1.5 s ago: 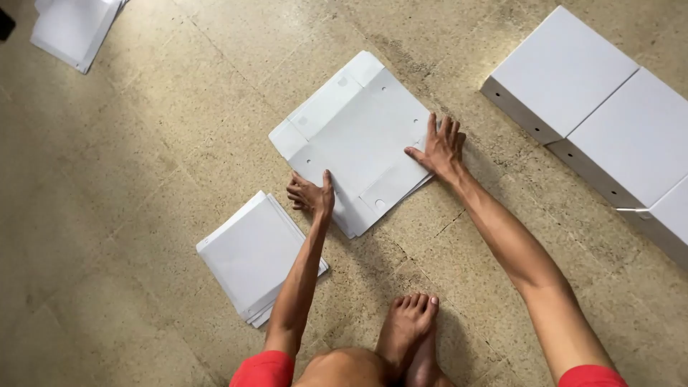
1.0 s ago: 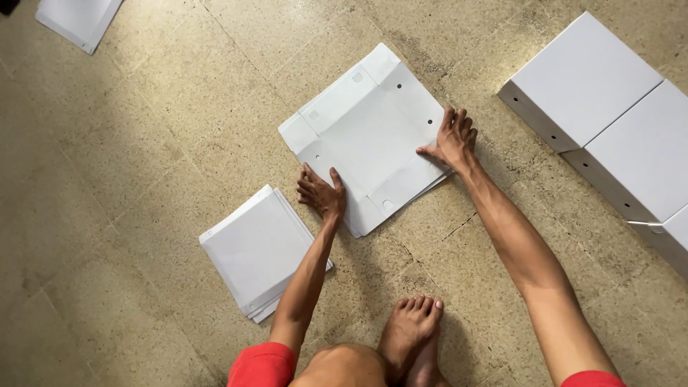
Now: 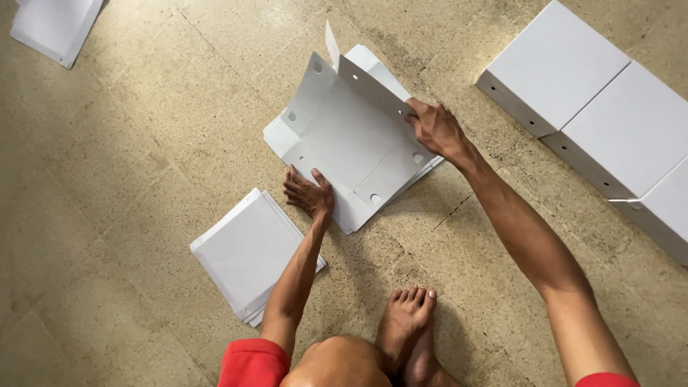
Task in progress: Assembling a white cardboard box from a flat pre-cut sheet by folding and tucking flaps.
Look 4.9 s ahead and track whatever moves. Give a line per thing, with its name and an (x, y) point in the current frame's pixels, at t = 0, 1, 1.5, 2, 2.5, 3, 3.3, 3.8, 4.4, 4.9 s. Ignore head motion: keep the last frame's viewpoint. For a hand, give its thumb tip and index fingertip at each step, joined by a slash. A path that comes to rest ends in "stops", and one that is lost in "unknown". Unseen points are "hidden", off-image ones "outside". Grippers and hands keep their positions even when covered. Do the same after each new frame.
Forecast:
white and grey pre-cut cardboard box sheet: (355, 134) (600, 290) (536, 270) (538, 276) (538, 274) (536, 271) (552, 278) (550, 276) (544, 272) (541, 272)
left hand: (313, 171)/(290, 166) (337, 176)/(315, 178) (434, 224)/(421, 209) (464, 288)/(447, 278) (475, 316)/(473, 302) (495, 320)/(498, 306) (525, 344)/(533, 318) (529, 352)/(536, 319) stops
right hand: (411, 119)/(408, 109) outside (522, 349)/(519, 330) (525, 357)/(536, 343) (549, 362)/(573, 370) (552, 359)/(568, 372) (537, 353)/(534, 347) (575, 363)/(597, 366) (563, 340)/(565, 343) (582, 344)/(592, 353)

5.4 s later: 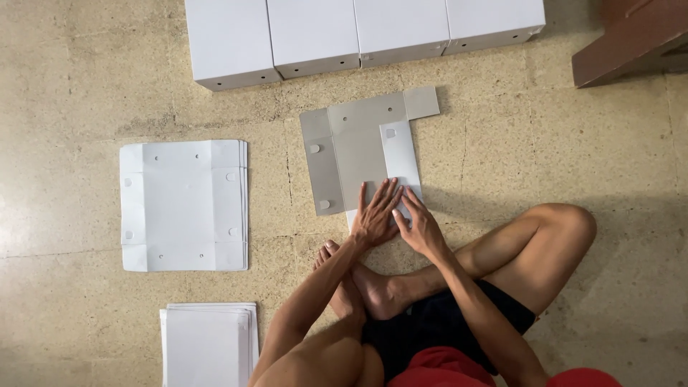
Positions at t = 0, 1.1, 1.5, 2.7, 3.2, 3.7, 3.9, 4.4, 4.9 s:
right hand: (393, 213)/(401, 199) (392, 171)/(404, 154) (398, 203)/(411, 188) (399, 208)/(410, 189) (387, 149)/(400, 128) (395, 197)/(409, 178) (400, 207)/(410, 186) (388, 144)/(399, 125) (402, 206)/(411, 186)

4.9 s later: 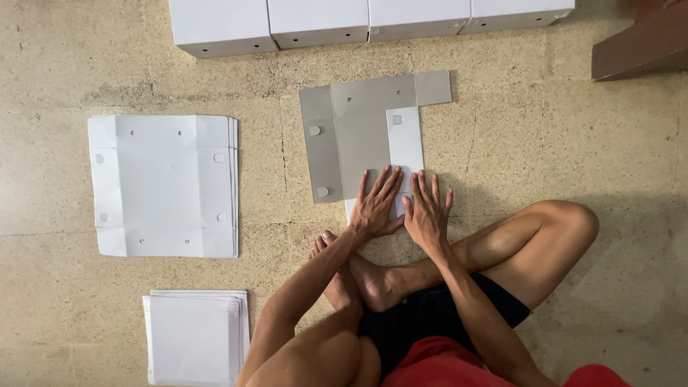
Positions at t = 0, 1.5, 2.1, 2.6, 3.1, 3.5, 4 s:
left hand: (406, 216)/(403, 175) (404, 202)/(405, 173) (413, 214)/(411, 175) (410, 220)/(411, 176) (413, 216)/(411, 178) (401, 210)/(391, 175) (384, 195)/(366, 167)
right hand: (403, 198)/(413, 177) (405, 219)/(416, 195) (402, 233)/(420, 209) (409, 196)/(419, 174) (404, 140)/(410, 115) (398, 175)/(398, 150) (364, 207)/(376, 172)

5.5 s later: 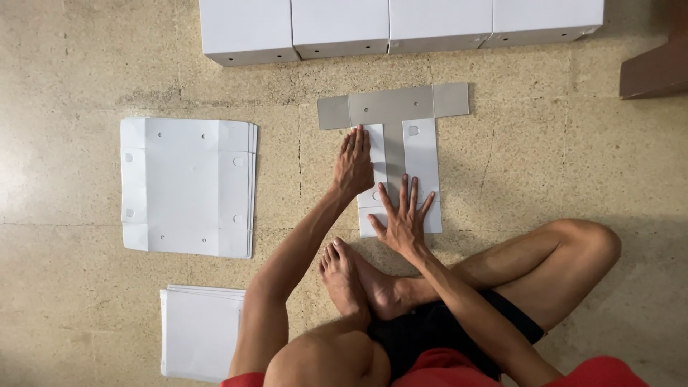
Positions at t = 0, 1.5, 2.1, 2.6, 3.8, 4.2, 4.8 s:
left hand: (370, 168)/(366, 133) (356, 186)/(371, 136) (353, 179)/(359, 140) (353, 196)/(364, 160) (356, 169)/(361, 135) (376, 195)/(377, 162) (399, 203)/(396, 173)
right hand: (370, 214)/(380, 183) (367, 220)/(381, 185) (368, 219)/(381, 183) (366, 218)/(380, 183) (366, 220)/(380, 184) (372, 225)/(388, 185) (399, 228)/(398, 177)

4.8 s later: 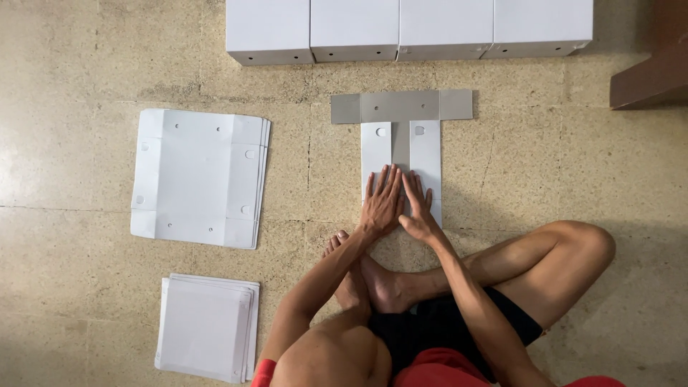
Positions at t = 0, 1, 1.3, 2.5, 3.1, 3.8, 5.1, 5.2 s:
left hand: (402, 198)/(400, 170) (417, 217)/(418, 182) stops
right hand: (401, 222)/(401, 173) (448, 142)/(475, 124) (467, 115)/(484, 109) (403, 113)/(429, 97) (406, 125)/(428, 110) (411, 121)/(426, 100) (402, 121)/(417, 100) (403, 118)/(417, 95)

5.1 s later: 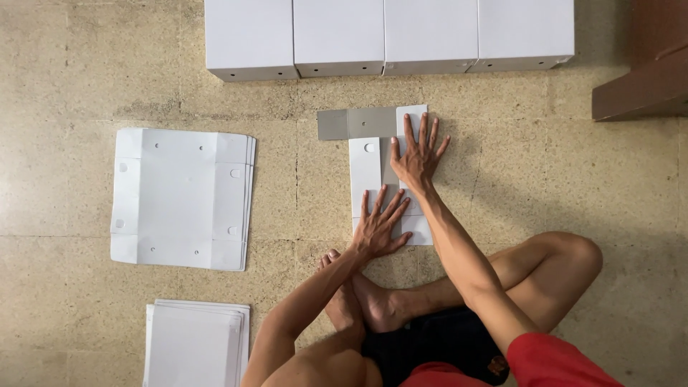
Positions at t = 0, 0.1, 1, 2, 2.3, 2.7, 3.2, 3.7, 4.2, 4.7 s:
left hand: (410, 234)/(410, 198) (410, 235)/(410, 199) (410, 234)/(410, 198) (410, 236)/(410, 200) (410, 236)/(410, 201) (410, 235)/(410, 201) (410, 232)/(397, 204) (406, 239)/(391, 196) (354, 157)/(326, 148) (372, 151)/(353, 133)
right hand: (393, 138)/(406, 117) (393, 135)/(407, 112) (385, 133)/(405, 115) (386, 134)/(408, 119) (400, 131)/(405, 107) (394, 148)/(395, 124) (391, 165)/(396, 141) (381, 189)/(384, 165) (365, 204)/(369, 177) (366, 204)/(369, 178)

